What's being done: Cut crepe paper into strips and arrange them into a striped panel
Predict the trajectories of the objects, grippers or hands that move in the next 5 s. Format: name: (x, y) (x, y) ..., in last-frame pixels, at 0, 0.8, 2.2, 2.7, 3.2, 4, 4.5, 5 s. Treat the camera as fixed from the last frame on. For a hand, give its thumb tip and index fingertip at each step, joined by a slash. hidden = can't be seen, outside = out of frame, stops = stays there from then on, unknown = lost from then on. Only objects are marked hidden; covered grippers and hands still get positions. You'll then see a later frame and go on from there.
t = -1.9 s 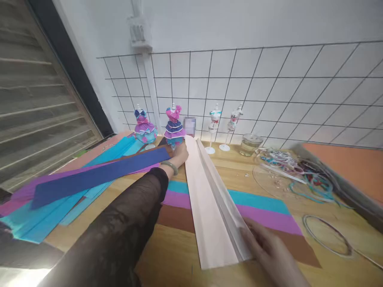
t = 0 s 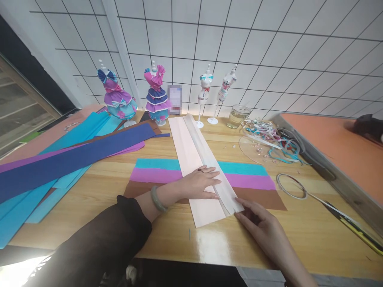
black and yellow thread snips: (358, 230) (358, 230) hidden (297, 229) (276, 230) (239, 232) (238, 229) (237, 228)
left hand: (219, 200)/(224, 184) (217, 172)/(213, 179) (217, 180)/(218, 180) (218, 184)/(218, 179) (219, 190)/(219, 182) stops

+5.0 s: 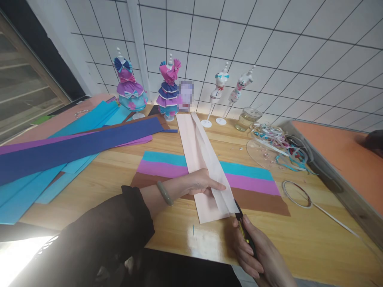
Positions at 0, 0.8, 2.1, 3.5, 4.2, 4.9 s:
black and yellow thread snips: (245, 229) (243, 220) (255, 235) (247, 223) (243, 216) (243, 215)
right hand: (243, 215)/(235, 226) (240, 207)/(231, 220) (254, 223)/(238, 234) (245, 208)/(234, 227) (242, 202)/(233, 220) (242, 202)/(234, 225)

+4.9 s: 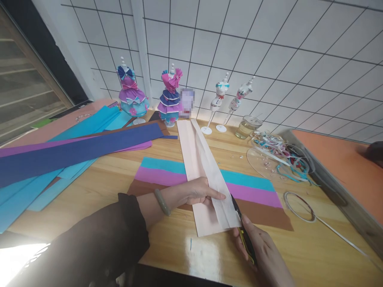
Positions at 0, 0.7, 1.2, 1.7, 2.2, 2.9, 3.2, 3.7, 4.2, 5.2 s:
black and yellow thread snips: (244, 230) (243, 230) (242, 225) (241, 222) (241, 223) (243, 221) (243, 217) (241, 210) stops
left hand: (227, 201)/(228, 194) (227, 201)/(228, 194) (227, 200)/(229, 194) (227, 201)/(228, 194) (227, 200)/(229, 194) (225, 185)/(226, 188) stops
right hand: (243, 216)/(235, 241) (244, 216)/(238, 243) (242, 210)/(241, 245) (242, 207)/(246, 247) (238, 209)/(247, 245) (240, 210)/(245, 246) (240, 207)/(239, 235) (236, 198)/(245, 230) (236, 197)/(243, 229) (234, 197)/(241, 229)

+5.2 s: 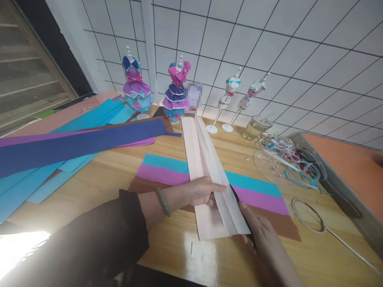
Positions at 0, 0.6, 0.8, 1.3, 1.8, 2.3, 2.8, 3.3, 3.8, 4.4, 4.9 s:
black and yellow thread snips: (245, 214) (242, 207) (242, 206) (240, 203) (239, 201) (238, 198) (237, 196) (235, 194) (237, 194) (236, 193) (233, 190)

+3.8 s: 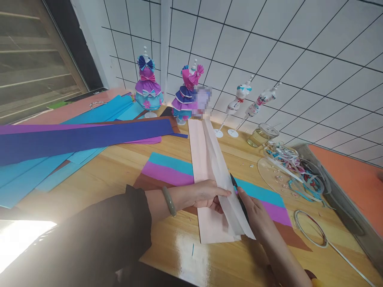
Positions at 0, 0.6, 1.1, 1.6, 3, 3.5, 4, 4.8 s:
pale pink crepe paper sheet: (212, 178) (212, 177) (211, 178) (211, 178) (212, 177) (214, 200) stops
black and yellow thread snips: (241, 200) (240, 199) (238, 195) (237, 193) (202, 257) (253, 251) (306, 245) (236, 224)
left hand: (234, 196)/(236, 195) (235, 196)/(236, 195) (235, 196)/(236, 195) (235, 196)/(237, 196) (234, 197)/(234, 197) (238, 208)/(236, 214) (244, 218)/(235, 218) (246, 214)/(240, 215)
right hand: (236, 188)/(237, 208) (235, 187)/(235, 206) (234, 187)/(232, 204) (234, 187)/(235, 206) (221, 256)/(208, 238) unknown

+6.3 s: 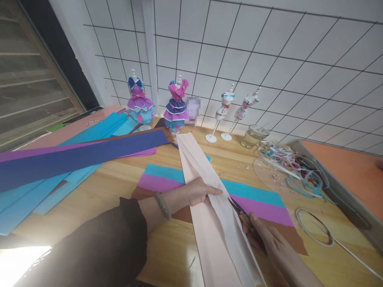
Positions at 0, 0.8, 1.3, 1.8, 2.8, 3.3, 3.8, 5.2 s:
black and yellow thread snips: (247, 222) (241, 218) (239, 215) (239, 213) (238, 211) (237, 210) (237, 211) (231, 199)
right hand: (249, 218)/(250, 236) (240, 203)/(233, 223) (237, 201)/(231, 221) (237, 202)/(231, 220) (236, 203)/(244, 229) (235, 203)/(240, 226) (235, 203)/(241, 227) (229, 192)/(238, 218)

